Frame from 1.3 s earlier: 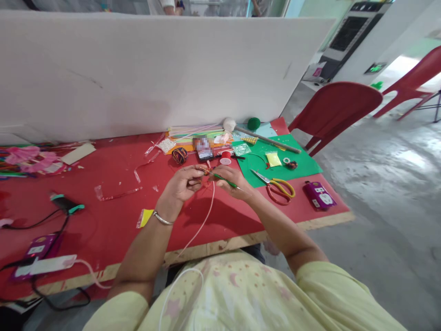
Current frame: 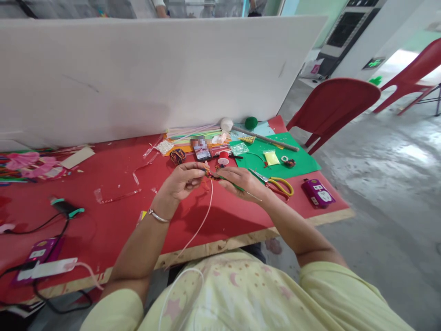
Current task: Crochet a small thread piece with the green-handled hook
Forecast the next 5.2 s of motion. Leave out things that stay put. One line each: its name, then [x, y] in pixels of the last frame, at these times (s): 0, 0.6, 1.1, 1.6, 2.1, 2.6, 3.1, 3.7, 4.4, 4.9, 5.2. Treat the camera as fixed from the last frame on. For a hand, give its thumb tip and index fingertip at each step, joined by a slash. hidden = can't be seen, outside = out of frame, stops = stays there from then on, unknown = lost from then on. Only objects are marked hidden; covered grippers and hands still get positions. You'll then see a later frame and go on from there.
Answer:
green-handled crochet hook: [236, 187] [228, 188] [228, 185] [237, 189] [232, 174] [227, 174] [223, 175] [222, 180] [223, 182] stops
small multicolored crochet piece: [209, 176] [209, 176] [208, 175] [209, 178] [213, 186] [211, 174] [204, 175] [209, 184] [207, 183] [211, 186] [211, 182]
left hand: [205, 174]/[205, 169] [207, 176]/[208, 169] [205, 175]/[207, 168] [204, 177]/[206, 174] [216, 176]/[217, 167] [209, 168]/[196, 148] [198, 170]/[201, 157] [204, 168]/[200, 154] [204, 171]/[203, 157] [209, 172]/[209, 161] [208, 174]/[208, 162]
right hand: [220, 185]/[213, 177] [216, 187]/[211, 177] [216, 188]/[210, 175] [223, 187]/[213, 178] [230, 165]/[219, 180] [222, 163]/[210, 168] [218, 176]/[205, 171] [211, 184]/[205, 172] [209, 190]/[206, 172] [210, 190]/[209, 171] [212, 192]/[208, 174]

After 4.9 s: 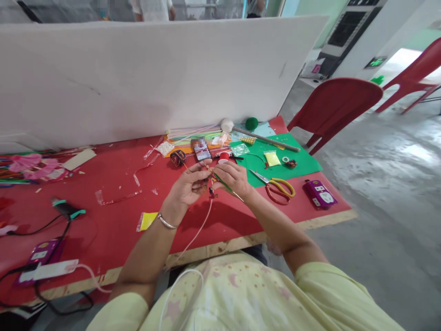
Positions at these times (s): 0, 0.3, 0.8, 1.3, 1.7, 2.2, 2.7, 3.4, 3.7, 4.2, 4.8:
green-handled crochet hook: [224, 184] [225, 185] [234, 186] [240, 183] [232, 172] [229, 173] [227, 173] [227, 178] stops
small multicolored crochet piece: [212, 188] [211, 183] [205, 182] [206, 186] [213, 184] [212, 185] [204, 180] [209, 170] [209, 172] stops
left hand: [209, 173]/[209, 162] [208, 175]/[208, 163] [203, 174]/[204, 162] [205, 177]/[207, 166] [208, 173]/[206, 161] [208, 173]/[204, 162] [205, 172]/[201, 161] [208, 168]/[201, 156] stops
right hand: [210, 191]/[209, 173] [212, 193]/[209, 175] [219, 190]/[211, 176] [224, 188]/[216, 181] [228, 167]/[218, 177] [220, 166]/[214, 180] [212, 183]/[212, 165] [212, 166]/[212, 177] [212, 167]/[210, 177] [216, 164]/[212, 175] [219, 172]/[211, 176]

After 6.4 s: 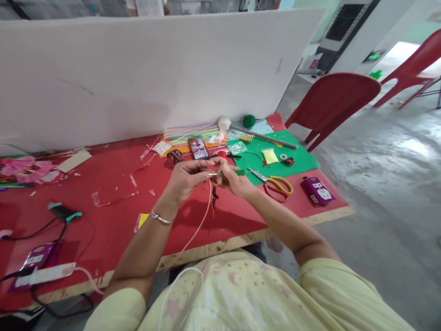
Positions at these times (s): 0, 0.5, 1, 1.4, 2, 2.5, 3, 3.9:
green-handled crochet hook: [233, 172] [232, 171] [226, 177] [219, 170] [221, 170] [225, 169] [227, 168] [225, 180]
small multicolored crochet piece: [214, 190] [209, 178] [208, 177] [209, 188] [212, 186] [215, 185] [216, 185] [205, 178]
left hand: [212, 174]/[212, 164] [208, 170]/[206, 159] [208, 170]/[203, 158] [204, 182]/[207, 168] [203, 181]/[207, 168] [202, 182]/[209, 168] [202, 182]/[209, 169] [199, 177]/[204, 168]
right hand: [222, 165]/[218, 181] [218, 161]/[213, 178] [213, 167]/[209, 174] [215, 156]/[213, 176] [213, 159]/[215, 176] [212, 164]/[217, 178] [211, 167]/[216, 180] [208, 174]/[215, 183]

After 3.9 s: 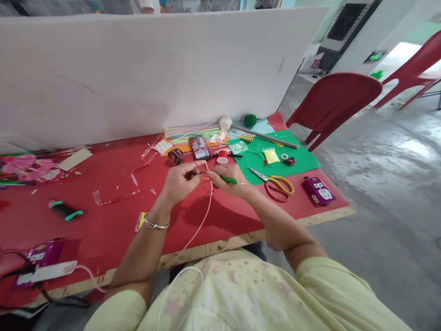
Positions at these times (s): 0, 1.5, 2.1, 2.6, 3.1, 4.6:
green-handled crochet hook: [227, 179] [211, 182] [217, 179] [224, 167] [221, 166] [228, 179]
small multicolored crochet piece: [206, 177] [194, 166] [199, 171] [208, 187] [205, 182] [205, 176]
left hand: [200, 176]/[206, 168] [194, 163]/[189, 151] [193, 170]/[193, 164] [200, 172]/[200, 167] [200, 165]/[196, 152] [196, 174]/[197, 165]
right hand: [209, 174]/[217, 182] [198, 174]/[199, 172] [205, 180]/[201, 174] [215, 161]/[208, 177] [216, 157]/[207, 172] [215, 181]/[206, 178]

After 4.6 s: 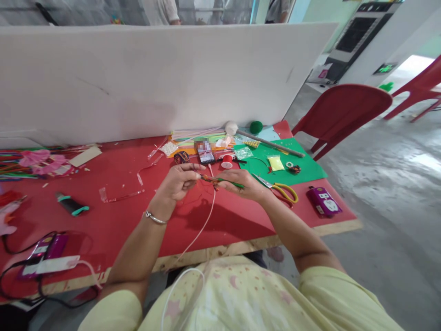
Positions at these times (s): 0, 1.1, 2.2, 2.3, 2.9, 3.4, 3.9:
green-handled crochet hook: [233, 184] [229, 175] [227, 178] [226, 179] [227, 189] [233, 189] [244, 183]
small multicolored crochet piece: [210, 180] [212, 184] [208, 188] [209, 186] [208, 180] [210, 181] [219, 190]
left hand: [201, 177]/[203, 169] [210, 170]/[204, 161] [205, 173]/[205, 163] [208, 172]/[205, 162] [205, 178]/[207, 168] [206, 178]/[207, 170] [208, 185]/[213, 176]
right hand: [221, 186]/[212, 182] [223, 166]/[213, 175] [222, 176]/[208, 179] [221, 177]/[208, 180] [215, 197]/[209, 178] [220, 189]/[212, 178] [229, 184]/[220, 188]

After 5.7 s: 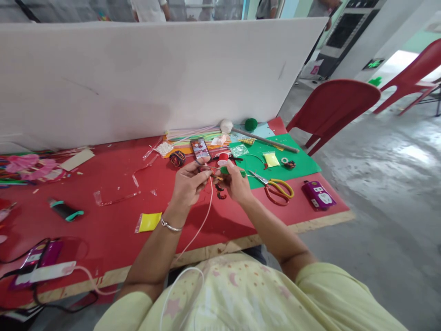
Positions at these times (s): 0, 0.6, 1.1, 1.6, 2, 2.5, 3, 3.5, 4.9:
green-handled crochet hook: [227, 171] [228, 172] [230, 172] [232, 171] [234, 173] [238, 173] [241, 181] [240, 172] [229, 170]
small multicolored crochet piece: [219, 188] [216, 187] [216, 185] [208, 183] [210, 187] [208, 191] [210, 184] stops
right hand: [227, 160]/[218, 171] [228, 163]/[217, 173] [228, 162]/[220, 177] [226, 172]/[218, 168] [226, 174]/[219, 170] [224, 178]/[221, 173] [227, 185]/[218, 183] [232, 172]/[223, 170] [231, 164]/[218, 166]

